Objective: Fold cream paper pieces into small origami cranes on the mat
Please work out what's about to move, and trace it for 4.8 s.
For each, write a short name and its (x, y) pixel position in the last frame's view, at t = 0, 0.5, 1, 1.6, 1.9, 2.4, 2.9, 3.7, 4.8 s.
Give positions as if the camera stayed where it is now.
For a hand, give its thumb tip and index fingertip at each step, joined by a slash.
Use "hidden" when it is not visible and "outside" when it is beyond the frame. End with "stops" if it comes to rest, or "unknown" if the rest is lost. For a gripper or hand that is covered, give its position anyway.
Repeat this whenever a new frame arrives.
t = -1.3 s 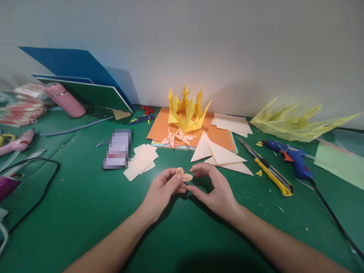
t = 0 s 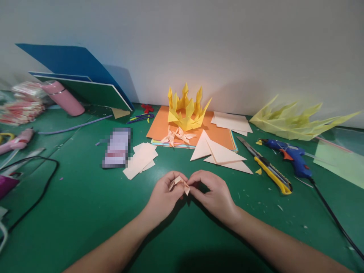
right hand: (188, 184)/(188, 189) (190, 183)/(188, 188) (189, 181)/(186, 184) (189, 181)/(187, 183) (190, 180)/(188, 181) (191, 182)/(192, 185) (192, 183)/(195, 188) (189, 185)/(186, 190) (191, 184)/(192, 188)

